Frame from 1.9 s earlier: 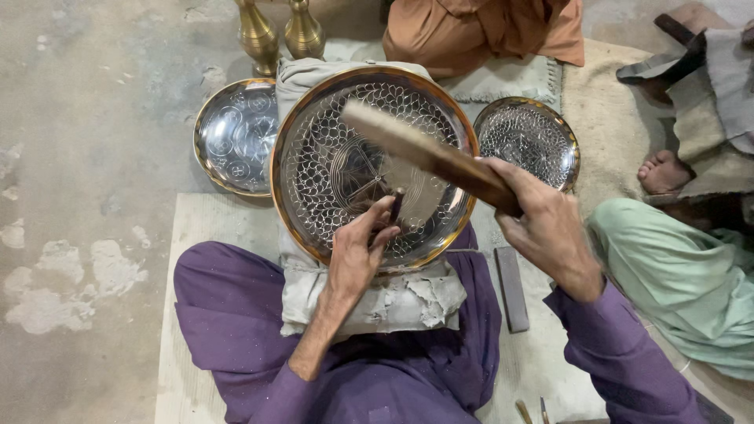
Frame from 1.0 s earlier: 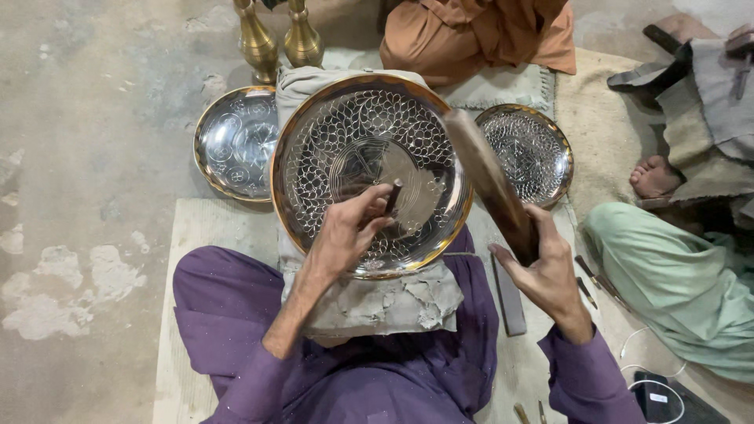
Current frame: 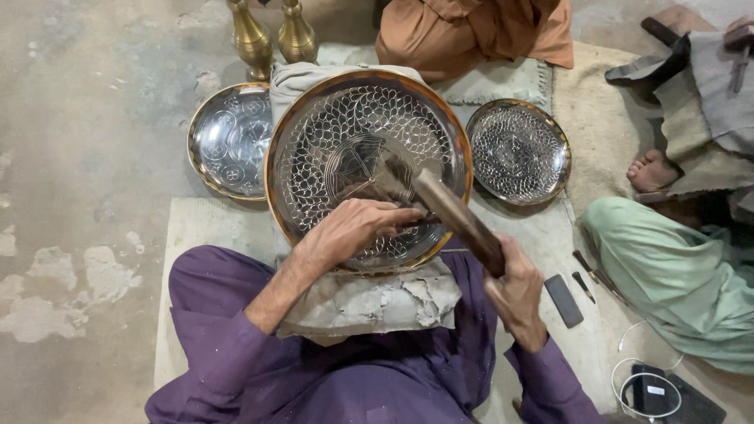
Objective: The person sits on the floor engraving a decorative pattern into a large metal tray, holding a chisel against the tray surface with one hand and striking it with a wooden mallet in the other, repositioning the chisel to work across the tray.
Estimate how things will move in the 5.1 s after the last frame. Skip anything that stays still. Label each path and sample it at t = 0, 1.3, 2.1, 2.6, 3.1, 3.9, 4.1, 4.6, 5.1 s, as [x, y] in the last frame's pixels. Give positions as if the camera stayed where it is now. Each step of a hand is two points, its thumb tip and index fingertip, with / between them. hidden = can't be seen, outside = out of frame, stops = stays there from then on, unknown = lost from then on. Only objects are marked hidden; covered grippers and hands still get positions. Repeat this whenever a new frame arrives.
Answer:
long wooden mallet stick: [467, 227] [367, 169] [403, 179] [410, 181] [396, 145] [417, 145] [421, 142] [493, 198] [503, 233]
small dark metal chisel: [413, 220] [360, 218] [359, 219] [365, 215] [368, 212] [381, 205] [382, 205] [383, 197] [405, 212]
left hand: [393, 231]/[421, 209] [376, 227]/[355, 209] [373, 225]/[352, 206] [380, 224]/[361, 201] [379, 223]/[364, 199] [383, 225]/[376, 190] [384, 224]/[379, 193] [379, 221]/[382, 183] [390, 231]/[408, 196]
right hand: [487, 263]/[491, 238] [435, 197]/[397, 148] [427, 176]/[393, 151] [437, 180]/[403, 153] [466, 182]/[437, 130] [468, 196]/[451, 156] [478, 188]/[459, 146] [494, 238]/[512, 213] [480, 261]/[499, 249]

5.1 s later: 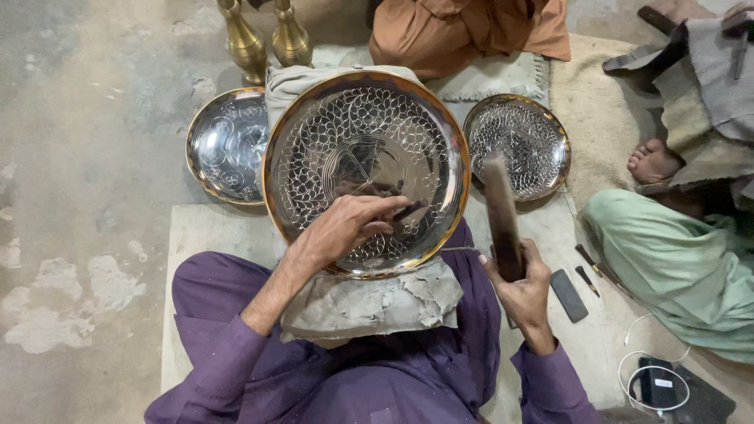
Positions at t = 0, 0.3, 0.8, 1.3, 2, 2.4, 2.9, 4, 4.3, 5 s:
long wooden mallet stick: [504, 230] [475, 228] [480, 262] [497, 244] [482, 249] [469, 231] [465, 195] [441, 161] [401, 156] [436, 169]
small dark metal chisel: [405, 212] [413, 217] [421, 239] [416, 224] [421, 233] [415, 219] [405, 202] [357, 209] stops
left hand: [391, 231]/[408, 196] [393, 236]/[412, 204] [397, 234]/[428, 228] [397, 235]/[426, 213] [398, 231]/[423, 221] [386, 224]/[420, 206] [386, 224]/[398, 190] [374, 214]/[357, 198] [375, 219]/[355, 205] [375, 212]/[356, 196]
right hand: [482, 258]/[500, 246] [494, 257]/[501, 236] [478, 267]/[488, 257] [485, 265]/[500, 257] [484, 259]/[492, 250] [492, 263]/[492, 237] [496, 232]/[488, 200] [471, 182]/[432, 130] [462, 182]/[421, 123] [452, 168]/[401, 139]

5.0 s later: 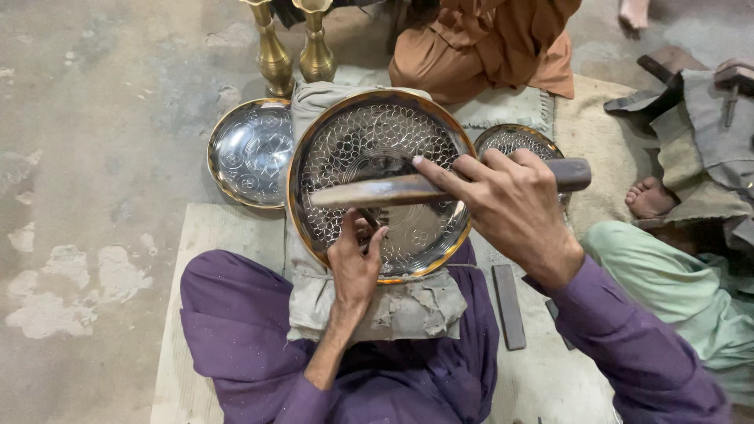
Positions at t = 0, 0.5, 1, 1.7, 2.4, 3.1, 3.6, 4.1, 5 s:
long wooden mallet stick: [448, 186] [474, 196] [490, 246] [477, 253] [481, 254] [487, 273] [484, 264] [492, 226] [489, 270]
small dark metal chisel: [369, 220] [379, 218] [409, 221] [414, 229] [412, 226] [418, 239] [412, 226] [409, 223] [413, 236]
left hand: [382, 225]/[365, 208] [382, 229]/[374, 202] [396, 238]/[417, 209] [385, 241]/[417, 214] [391, 241]/[416, 211] [397, 248]/[426, 231] [394, 245]/[414, 211] [396, 245]/[411, 208] [394, 251]/[422, 225]
right hand: [462, 186]/[417, 155] [497, 204]/[460, 168] [489, 278]/[499, 258] [498, 286]/[500, 257] [504, 278]/[503, 256] [486, 299]/[495, 275] [505, 296]/[504, 261] [506, 260]/[513, 228] [501, 286]/[503, 269]

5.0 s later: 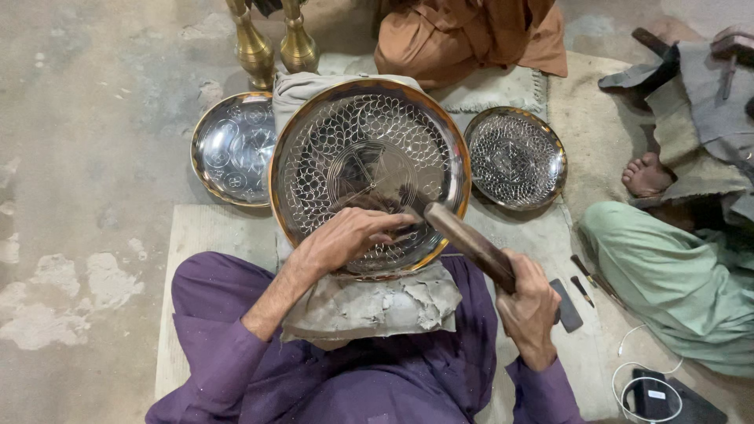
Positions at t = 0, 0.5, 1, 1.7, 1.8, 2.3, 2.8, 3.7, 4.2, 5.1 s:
long wooden mallet stick: [485, 257] [488, 250] [469, 176] [457, 192] [451, 188] [463, 201] [475, 233] [474, 191] [446, 181] [508, 263]
small dark metal chisel: [406, 227] [376, 215] [374, 217] [360, 221] [360, 223] [372, 219] [404, 226] [373, 217] [367, 219] [361, 194]
left hand: [388, 244]/[416, 215] [377, 238]/[374, 202] [371, 237]/[374, 204] [371, 236]/[355, 205] [371, 236]/[354, 209] [373, 239]/[368, 205] [385, 250]/[403, 211] [374, 239]/[368, 203] [373, 237]/[363, 209] [358, 220]/[359, 183]
right hand: [498, 273]/[500, 256] [494, 281]/[506, 249] [483, 222]/[485, 168] [481, 200]/[436, 171] [480, 199]/[436, 162] [486, 216]/[444, 176] [496, 263]/[486, 218] [495, 226]/[495, 173] [485, 216]/[468, 159] [497, 300]/[519, 265]

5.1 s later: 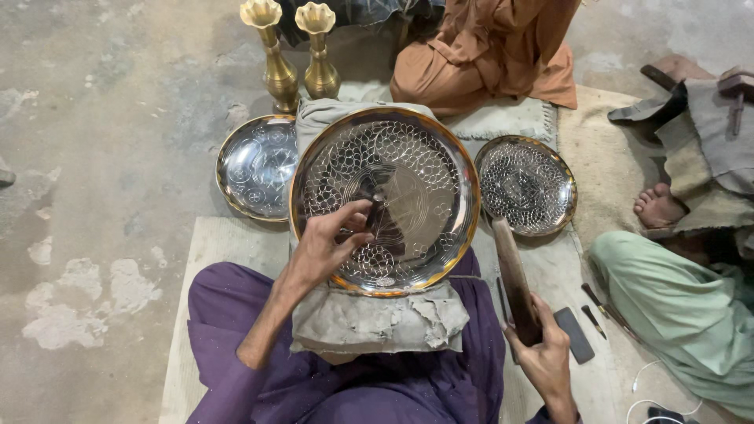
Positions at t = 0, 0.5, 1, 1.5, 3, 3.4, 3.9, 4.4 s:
long wooden mallet stick: [517, 289] [498, 260] [458, 210] [458, 224] [452, 208] [481, 233] [498, 251] [482, 224]
small dark metal chisel: [373, 213] [352, 251] [325, 257] [361, 247] [365, 249] [382, 250] [390, 251] [369, 256]
left hand: [370, 238]/[372, 203] [353, 278]/[351, 239] [336, 279]/[321, 243] [373, 265]/[358, 237] [377, 270]/[363, 240] [382, 271]/[378, 238] [384, 270]/[391, 237] [374, 273]/[363, 240]
right hand: [506, 326]/[528, 291] [478, 286]/[490, 270] [452, 248]/[469, 224] [464, 262]/[476, 224] [474, 220]/[437, 183] [499, 244]/[459, 206] [518, 276]/[491, 228] [494, 229]/[447, 204]

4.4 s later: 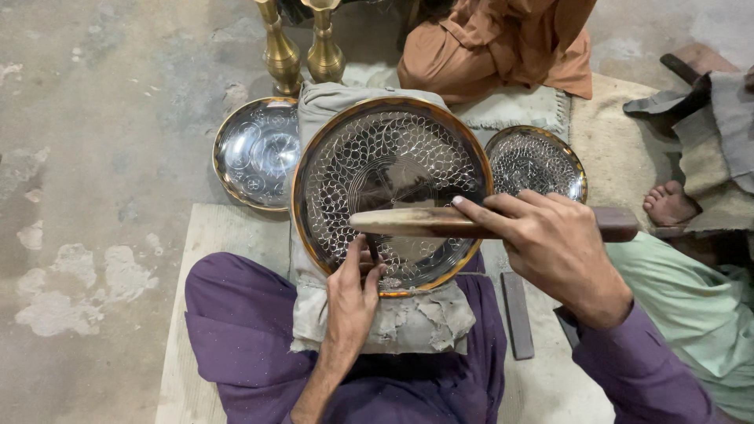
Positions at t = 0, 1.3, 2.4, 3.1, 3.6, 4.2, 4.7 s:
long wooden mallet stick: [491, 223] [473, 217] [485, 199] [514, 256] [507, 250] [487, 211] [492, 217]
small dark metal chisel: [371, 249] [369, 256] [388, 242] [418, 255] [380, 244] [372, 251] [375, 253]
left hand: [376, 266]/[365, 232] [382, 268]/[359, 241] [393, 267]/[384, 233] [401, 275]/[418, 242] [388, 266]/[374, 232] [385, 267]/[370, 241] [390, 266]/[371, 245]
right hand: [503, 228]/[456, 200] [476, 218]/[428, 193] [519, 240]/[502, 181] [522, 285]/[530, 241] [521, 284]/[526, 233] [500, 216]/[455, 184] [495, 214]/[449, 193]

